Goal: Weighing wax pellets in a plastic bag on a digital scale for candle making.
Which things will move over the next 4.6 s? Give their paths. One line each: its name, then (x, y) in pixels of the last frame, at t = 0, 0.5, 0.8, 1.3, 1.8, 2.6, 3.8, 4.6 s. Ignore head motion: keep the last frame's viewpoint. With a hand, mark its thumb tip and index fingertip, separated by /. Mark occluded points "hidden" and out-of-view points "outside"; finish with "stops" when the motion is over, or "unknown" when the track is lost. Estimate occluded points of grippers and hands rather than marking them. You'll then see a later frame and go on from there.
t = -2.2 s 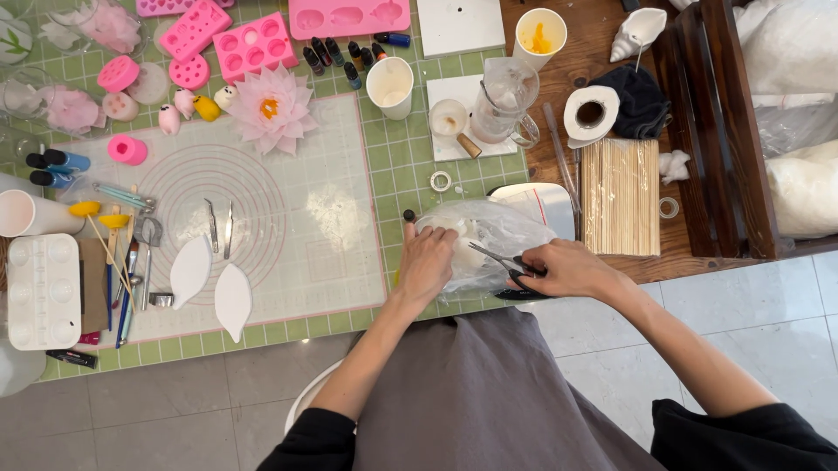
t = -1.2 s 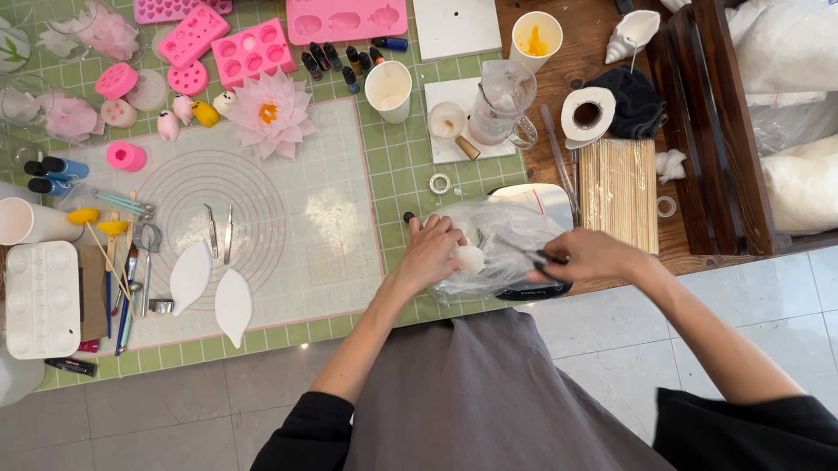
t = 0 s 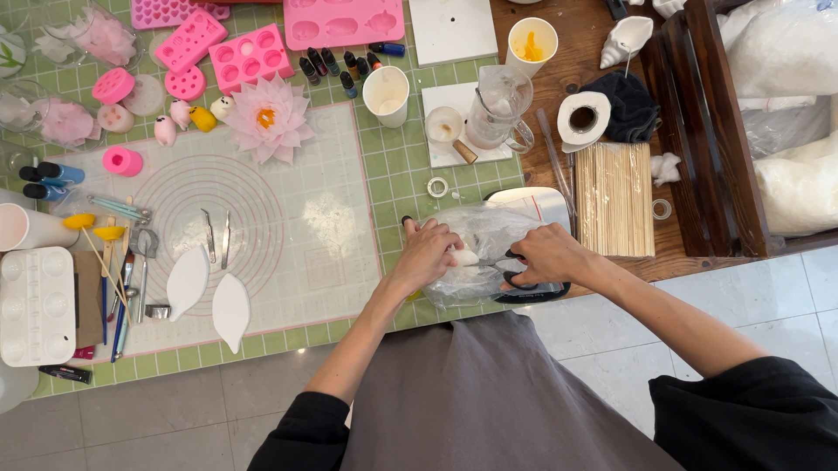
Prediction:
black-handled scissors: (507, 267) (508, 268) (514, 265) (499, 271) (498, 260) (495, 271) (486, 263) (500, 245)
small white wax chunk: hidden hidden hidden hidden hidden hidden (463, 239) (466, 205)
left hand: (453, 265)/(458, 251) (463, 271)/(473, 243) (464, 265)/(473, 250) (460, 264)/(464, 251) (462, 263)/(466, 243) (462, 260)/(466, 247) (464, 248)/(463, 241) (462, 205)/(465, 199)
right hand: (505, 292)/(537, 263) (508, 289)/(544, 270) (516, 289)/(550, 260) (493, 302)/(518, 248) (497, 279)/(522, 261) (484, 304)/(513, 252) (475, 299)/(519, 264) (486, 275)/(528, 263)

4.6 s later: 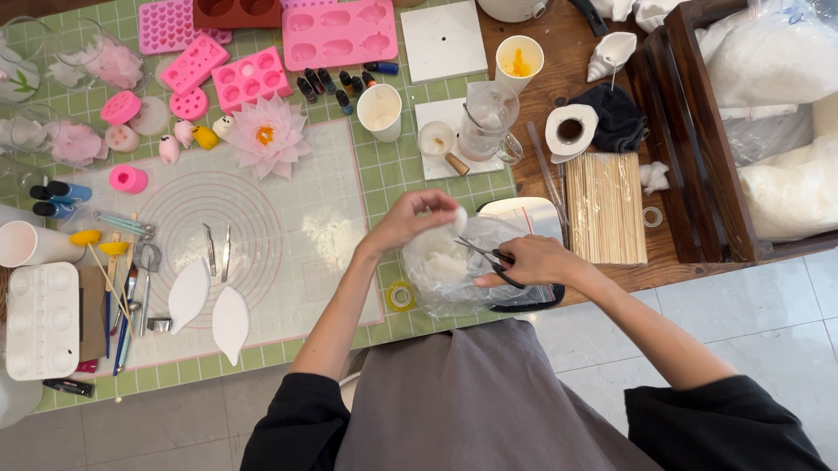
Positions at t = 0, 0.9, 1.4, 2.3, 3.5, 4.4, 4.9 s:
black-handled scissors: (492, 258) (616, 186) (524, 192) (537, 273) (498, 264) (532, 250) (532, 250)
small white wax chunk: (457, 218) (488, 147) (506, 106) hidden hidden hidden hidden
left hand: (454, 219)/(457, 213) (489, 120)/(490, 119) (467, 93)/(476, 84) (426, 235)/(437, 229) (365, 182)/(397, 177) (606, 116)/(600, 110) (595, 132)/(595, 131)
right hand: (479, 287)/(521, 275) (590, 210)/(613, 196) (519, 232)/(538, 204) (534, 289)/(555, 270) (490, 268)/(505, 258) (647, 160)/(641, 144) (623, 135)/(616, 125)

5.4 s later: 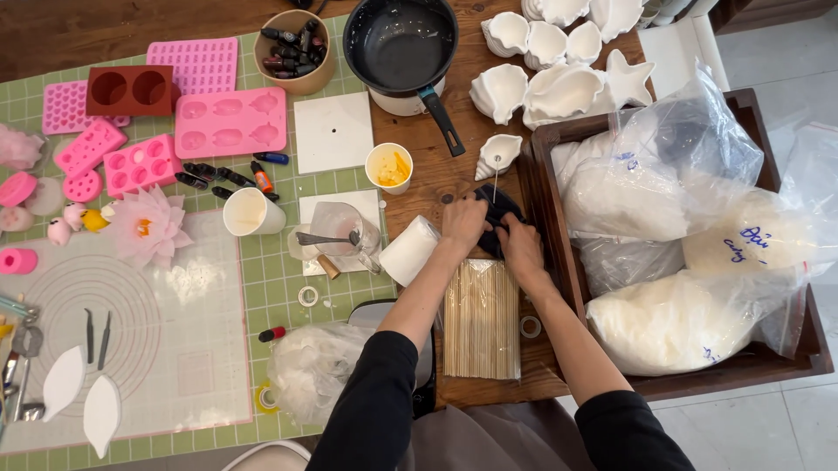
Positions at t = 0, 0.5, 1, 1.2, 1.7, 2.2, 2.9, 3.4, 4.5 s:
white paper tissue roll: (409, 250) (409, 250) (409, 250) (409, 250) (394, 245) (428, 208) stops
black cloth: (495, 216) (495, 218) (493, 216) (492, 217) (479, 223) (482, 221) (493, 221) stops
left hand: (484, 226)/(478, 218) (470, 221)/(483, 203) (467, 210)/(468, 214) (465, 215)/(467, 216) (446, 255)/(423, 201) (442, 233)/(428, 198) (456, 229)/(448, 198) (477, 245)/(483, 237) (477, 240)/(479, 235)
right hand: (502, 230)/(503, 220) (510, 237)/(508, 227) (493, 230)/(487, 210) (501, 224)/(495, 217) (491, 235)/(496, 228) (477, 240)/(485, 222) (505, 243)/(502, 227) (494, 243)/(506, 238) (494, 236)/(499, 235)

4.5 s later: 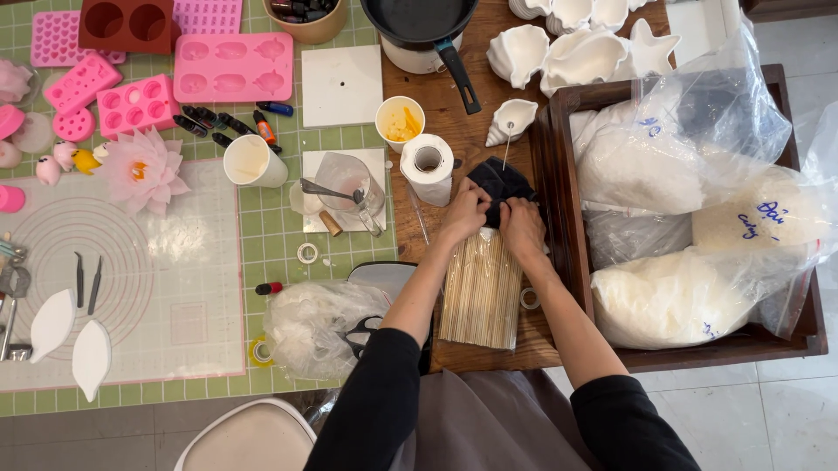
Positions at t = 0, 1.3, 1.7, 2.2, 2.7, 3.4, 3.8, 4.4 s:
clear plastic bag of white wax: (318, 328) (318, 328) (330, 344) (274, 386) (286, 375) (277, 371) (293, 350) (287, 351)
black-handled scissors: (357, 338) (357, 338) (357, 338) (366, 360) (396, 350) (346, 347) (368, 339) (319, 321)
left hand: (484, 207)/(486, 202) (429, 302)/(435, 291) (312, 357)/(314, 348) (248, 429)/(239, 415) (217, 404)/(212, 401) (274, 392)/(272, 357) (299, 373)/(306, 363) (268, 338)/(263, 314)
right hand: (503, 203)/(507, 202) (485, 263)/(485, 244) (396, 346)/(398, 327) (381, 374)/(383, 357) (361, 360)/(380, 351) (309, 358)/(321, 349) (336, 344)/(348, 337) (294, 333)/(303, 324)

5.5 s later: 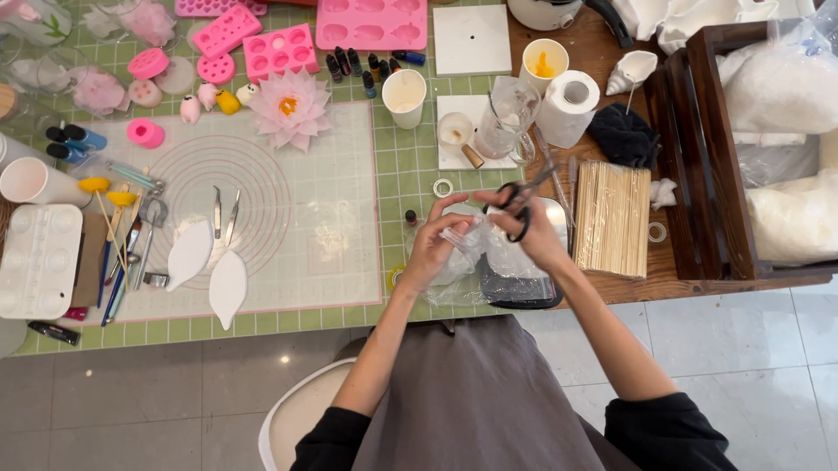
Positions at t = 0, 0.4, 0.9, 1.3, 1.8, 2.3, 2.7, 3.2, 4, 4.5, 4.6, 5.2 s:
clear plastic bag of white wax: (456, 256) (446, 262) (444, 260) (452, 256) (459, 256) (449, 248) (449, 246) (459, 249) outside (797, 128) stops
black-handled scissors: (519, 203) (492, 205) (462, 234) (482, 222) (496, 206) (516, 216) (543, 227) (534, 231) outside outside outside (488, 222)
left hand: (465, 227)/(477, 223) (451, 227)/(462, 223) (450, 231)/(443, 224) (457, 228)/(446, 212) (462, 249)/(464, 235) (409, 264)/(399, 265) (441, 263)/(413, 222) (459, 259)/(448, 251) outside outside outside (508, 223)/(499, 205)
right hand: (496, 210)/(507, 205) (464, 231)/(468, 216) (464, 250)/(466, 228) (475, 237)/(484, 216) (481, 231)/(486, 211) (511, 232)/(520, 224) (521, 227)/(547, 214) (535, 246)/(543, 237) outside outside outside (526, 240)/(515, 227)

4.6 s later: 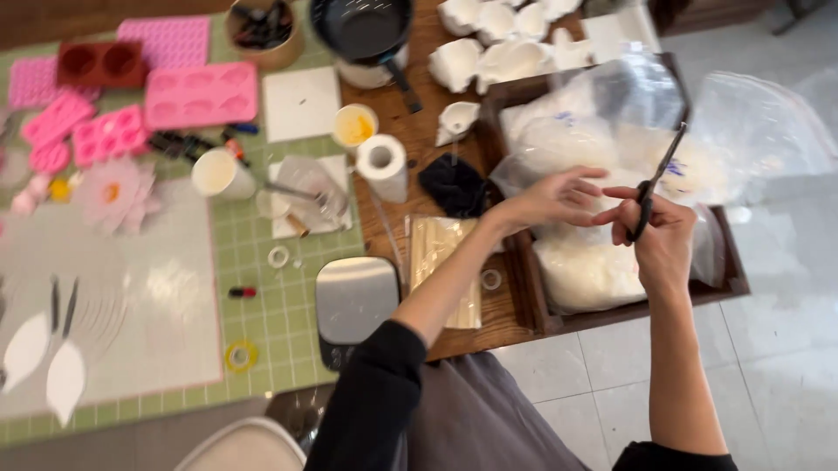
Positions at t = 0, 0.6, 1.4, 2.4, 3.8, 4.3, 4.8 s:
black-handled scissors: (651, 194) (284, 303) (226, 263) (223, 211) stops
white paper tissue roll: (382, 166) (382, 166) (382, 166) (382, 166) (400, 276) (375, 237) (396, 190)
white sheet of tissue: hidden hidden hidden hidden (340, 302) (329, 317) (53, 348)
left hand: (589, 223)/(601, 181) (270, 312)/(270, 292) (215, 271)/(194, 253) (177, 253)/(207, 243) (321, 318)/(341, 312) (297, 346)/(313, 323) (47, 340)/(47, 334)
right hand: (620, 203)/(606, 200) (307, 320)/(303, 306) (333, 325)/(333, 321) (334, 304)/(335, 313) (401, 270)/(433, 265) (392, 240)/(402, 232) (408, 185)/(418, 182)

